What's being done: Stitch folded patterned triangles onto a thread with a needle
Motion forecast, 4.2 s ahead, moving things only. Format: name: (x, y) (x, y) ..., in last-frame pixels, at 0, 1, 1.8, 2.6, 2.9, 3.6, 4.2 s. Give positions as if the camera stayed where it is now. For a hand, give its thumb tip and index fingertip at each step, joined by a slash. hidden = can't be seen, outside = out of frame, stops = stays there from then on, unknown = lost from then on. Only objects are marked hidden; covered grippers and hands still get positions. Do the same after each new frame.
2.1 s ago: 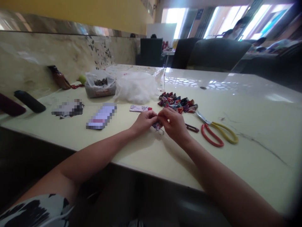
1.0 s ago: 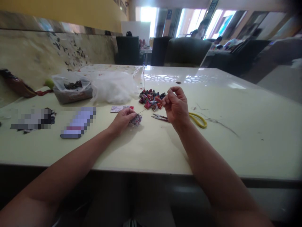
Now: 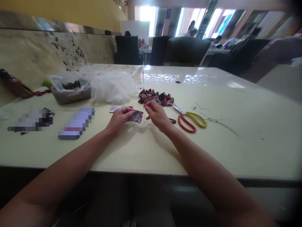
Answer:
sewing needle with thread: (144, 107) (141, 112) (140, 111) stops
right hand: (144, 108)/(146, 110) (143, 112)/(143, 115) (142, 112)/(143, 116) (140, 112)/(138, 114) stops

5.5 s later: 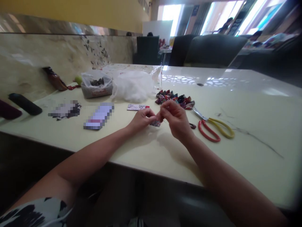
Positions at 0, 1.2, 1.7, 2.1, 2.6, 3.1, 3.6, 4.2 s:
small patterned fabric piece: (155, 122) (153, 116) (152, 117) (152, 119) (153, 120) (149, 115) (150, 116) (144, 113)
sewing needle with thread: (161, 108) (157, 113) (157, 114) (157, 115) (158, 115) (186, 99) (171, 104) (198, 98)
left hand: (157, 118)/(153, 120) (154, 111)/(150, 111) (155, 111)/(151, 112) (155, 113)/(152, 113) (155, 115)/(152, 115) (152, 110)/(147, 111) (152, 110)/(149, 111) (145, 107)/(144, 108)
right hand: (159, 108)/(162, 112) (156, 115)/(157, 116) (156, 116)/(156, 116) (157, 117)/(156, 118) (160, 116)/(158, 119) (189, 92)/(189, 97) (170, 102)/(175, 105) (198, 93)/(203, 95)

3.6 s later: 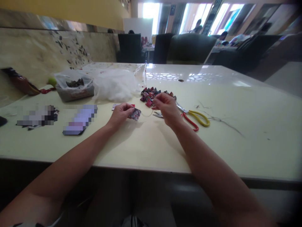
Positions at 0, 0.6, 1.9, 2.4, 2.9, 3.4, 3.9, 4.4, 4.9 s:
sewing needle with thread: (153, 101) (177, 94) (141, 112) stops
left hand: (137, 109)/(134, 110) (130, 106)/(128, 108) (139, 111)/(136, 111) (138, 111)/(136, 111) (138, 110)/(136, 111) stops
right hand: (152, 98)/(156, 101) (177, 88)/(181, 90) (142, 114)/(141, 116) (143, 114)/(143, 117) stops

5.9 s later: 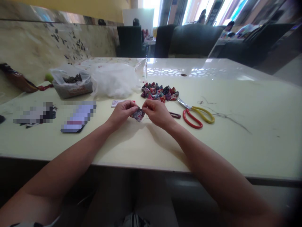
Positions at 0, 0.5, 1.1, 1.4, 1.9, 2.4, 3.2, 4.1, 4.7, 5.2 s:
small patterned fabric piece: (138, 115) (138, 114) (138, 113) (138, 113) (138, 113) (139, 112) (139, 114) (140, 114) (141, 119) (140, 121)
left hand: (140, 108)/(137, 109) (140, 108)/(137, 110) (139, 107)/(136, 108) (139, 107)/(136, 108) (140, 107)/(136, 108) (141, 107)/(137, 108) (141, 107)/(138, 109) (144, 110)/(139, 112) (145, 116)/(141, 117) (144, 117)/(141, 119)

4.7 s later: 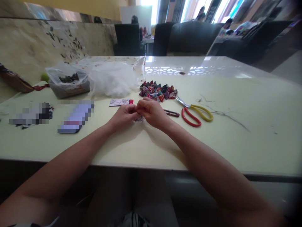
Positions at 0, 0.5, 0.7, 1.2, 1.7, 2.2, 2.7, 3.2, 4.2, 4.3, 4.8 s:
small patterned fabric piece: (139, 118) (138, 121) (139, 121) (141, 118) (141, 118) (141, 119) (141, 120) (140, 121) (137, 109) stops
sewing needle with thread: hidden hidden hidden (141, 100) (156, 93) (159, 91) (163, 89) (157, 92) (146, 99) (144, 100) (140, 105)
left hand: (144, 115)/(139, 116) (142, 116)/(139, 118) (143, 118)/(137, 120) (142, 115)/(138, 116) (141, 115)/(137, 115) (141, 117)/(137, 117) (140, 117)/(137, 117) (139, 117)/(136, 117) (137, 105)/(134, 106) (137, 105)/(133, 106) (138, 107)/(135, 108)
right hand: (139, 110)/(139, 113) (136, 109)/(139, 114) (136, 108)/(139, 112) (138, 101)/(143, 104) (154, 88)/(158, 93) (159, 87)/(162, 92) (163, 85)/(166, 91) unknown

